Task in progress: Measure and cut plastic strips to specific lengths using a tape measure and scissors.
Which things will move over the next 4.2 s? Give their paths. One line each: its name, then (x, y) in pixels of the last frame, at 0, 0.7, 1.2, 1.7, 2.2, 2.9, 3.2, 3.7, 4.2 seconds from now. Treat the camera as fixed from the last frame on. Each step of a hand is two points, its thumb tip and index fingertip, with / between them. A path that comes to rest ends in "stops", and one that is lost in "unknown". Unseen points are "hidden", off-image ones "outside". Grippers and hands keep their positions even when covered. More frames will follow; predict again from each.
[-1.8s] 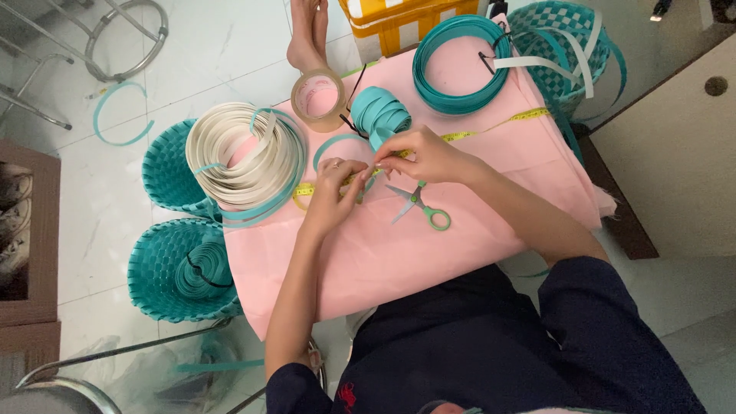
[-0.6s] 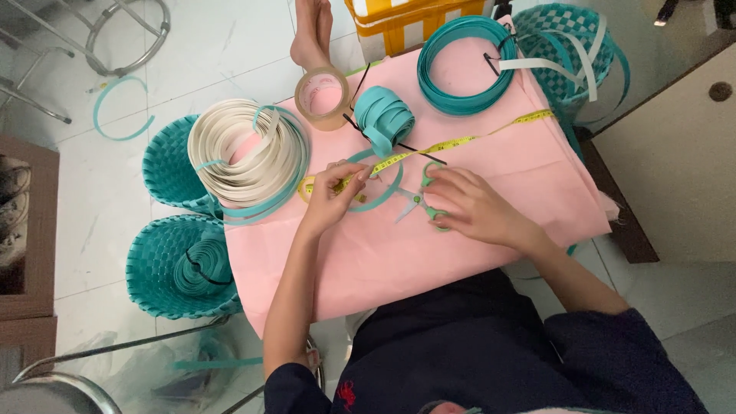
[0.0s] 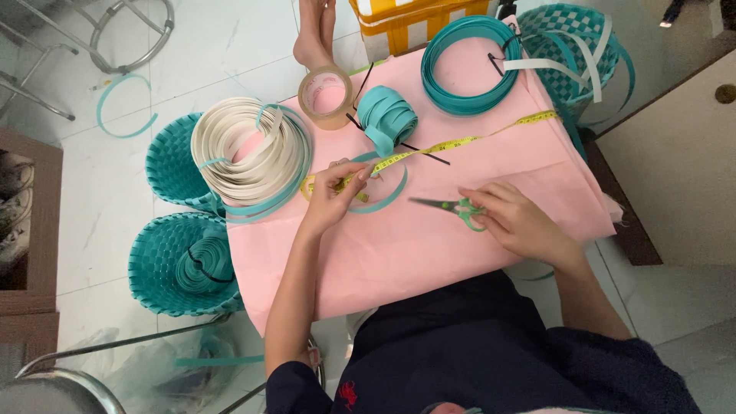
green-handled scissors: (455, 207) (403, 212) (400, 203) stops
left hand: (371, 175)/(378, 172) (368, 176)/(375, 173) (372, 177)/(379, 177) (373, 178)/(379, 178) (372, 177)/(379, 179) (373, 176)/(380, 177) (371, 176)/(378, 180) (373, 176)/(380, 179) (354, 159)/(355, 142)
right hand: (473, 216)/(458, 194) (401, 241)/(399, 215) (397, 227)/(393, 209) stops

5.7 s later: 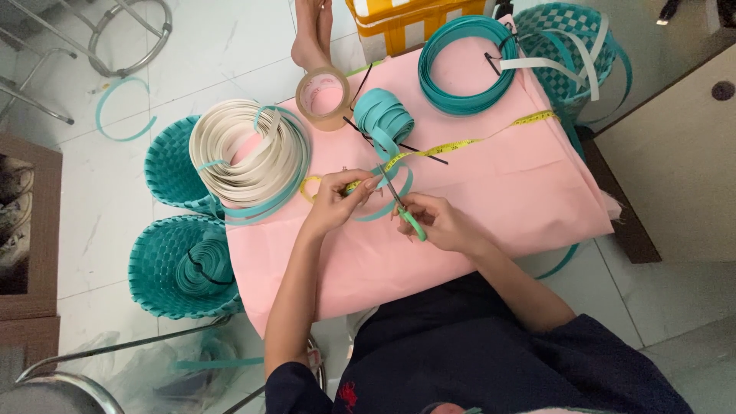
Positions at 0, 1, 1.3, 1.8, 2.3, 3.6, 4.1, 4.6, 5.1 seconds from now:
green-handled scissors: (401, 207) (412, 208) (424, 213) (427, 221) stops
yellow tape measure: (403, 156) (377, 152) stops
short teal plastic strip: (388, 207) (381, 156) (364, 173) (275, 274) (305, 208) hidden hidden hidden hidden
left hand: (375, 182)/(381, 188) (380, 188)/(383, 184) (298, 215)/(308, 214) (100, 321)/(121, 303) (182, 242)/(211, 230) (239, 407)/(274, 338) unknown
right hand: (396, 229)/(395, 213) (419, 228)/(418, 188) (438, 216)/(427, 182) (395, 230)/(387, 225) (275, 82)/(301, 94) unknown

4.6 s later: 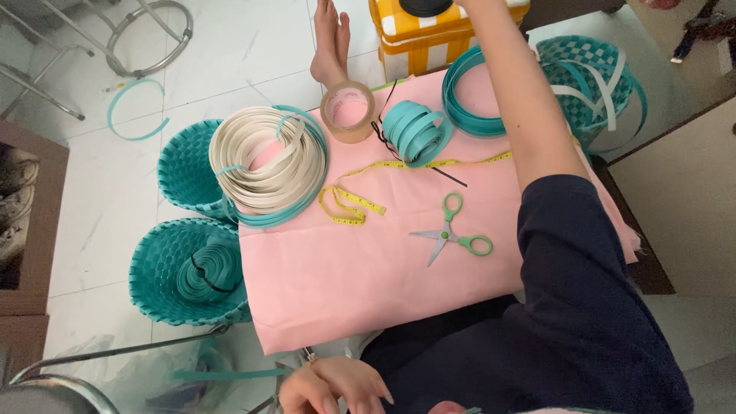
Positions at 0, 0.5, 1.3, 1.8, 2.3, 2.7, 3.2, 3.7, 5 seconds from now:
left hand: outside/(332, 402) outside/(392, 375) outside/(399, 376) outside/(400, 367) (381, 244)/(381, 213) (416, 176)/(404, 159) (392, 176)/(388, 159) (339, 163)/(337, 147) (404, 166)/(401, 144)
right hand: (477, 21)/(492, 3) (524, 50)/(543, 28) (540, 70)/(565, 40) unknown

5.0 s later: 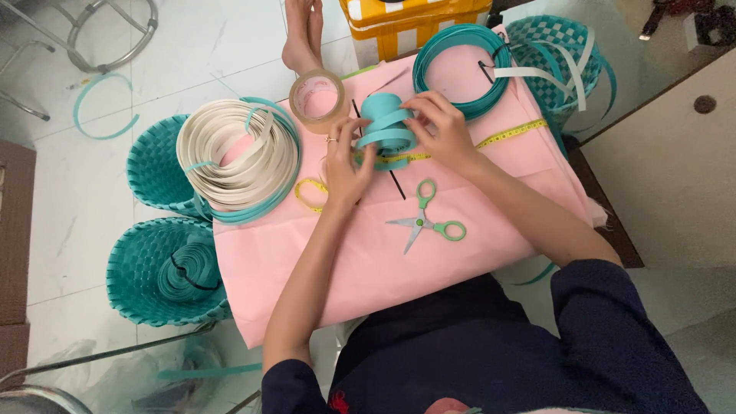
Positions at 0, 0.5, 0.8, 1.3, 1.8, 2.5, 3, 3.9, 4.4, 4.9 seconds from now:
left hand: (372, 145)/(367, 122) (376, 137)/(372, 136) (321, 132)/(312, 121) (255, 131)/(232, 117) (380, 157)/(358, 107) (383, 156)/(375, 116) (380, 142)/(375, 130) (231, 127)/(230, 122) (140, 168)/(141, 162) (313, 160)/(307, 144)
right hand: (407, 117)/(403, 106) (420, 109)/(416, 101) (441, 91)/(438, 87) (447, 85)/(442, 71) (425, 115)/(419, 91) (401, 113)/(402, 113) (396, 128)/(398, 124) (458, 71)/(447, 70) (468, 64)/(457, 66) (471, 74)/(476, 49)

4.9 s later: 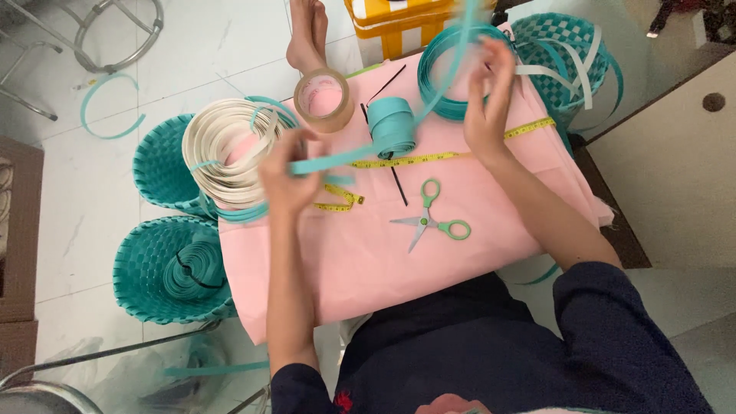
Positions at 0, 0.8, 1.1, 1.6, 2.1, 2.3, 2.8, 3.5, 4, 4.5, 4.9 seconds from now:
yellow tape measure: (400, 161) (400, 161) (400, 161) (400, 161) (400, 161) (400, 161) (414, 157) (414, 158) (435, 154) (417, 163) (431, 170)
left hand: (316, 159)/(310, 143) (388, 156)/(374, 142) (337, 148)/(321, 149) (299, 134)/(288, 138) (327, 137)/(318, 135) (327, 135)/(317, 132) (333, 135)/(319, 133) (376, 159)/(368, 159) (399, 170)/(394, 168) (394, 171)/(390, 159) (395, 161)/(401, 153)
right hand: (476, 72)/(481, 46) (417, 122)/(404, 127) (489, 72)/(472, 76) (478, 86)/(446, 94) (371, 205)/(354, 188) (371, 212)/(351, 197) (372, 211)/(366, 207) (469, 80)/(463, 98) (400, 155)/(397, 135) (392, 176)/(395, 162) (404, 155)/(409, 153)

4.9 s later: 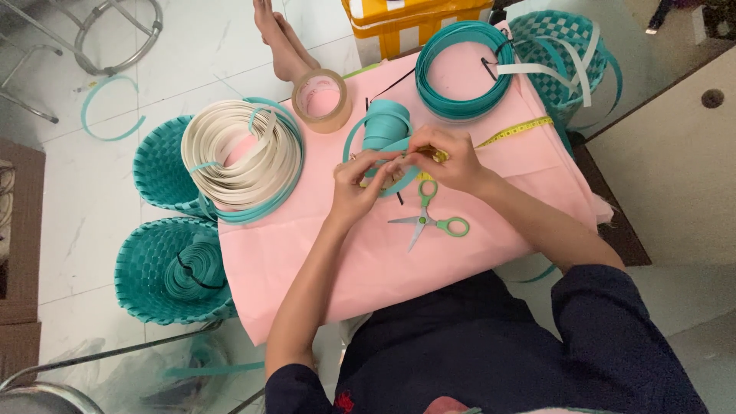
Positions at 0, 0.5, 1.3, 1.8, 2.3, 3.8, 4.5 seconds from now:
yellow tape measure: (428, 170) (426, 178) (425, 179) (416, 174) (406, 178) (396, 181) (393, 150)
left hand: (393, 161)/(399, 153) (389, 158)/(403, 152) (392, 163)/(394, 157) (386, 166)/(384, 143) (374, 162)/(374, 143) (323, 138)/(306, 124) (313, 135)/(300, 123)
right hand: (402, 155)/(408, 153) (403, 151)/(416, 146) (398, 163)/(414, 156) (385, 187)/(388, 137) (397, 169)/(402, 158) (400, 157)/(398, 151) (403, 149)/(397, 143)

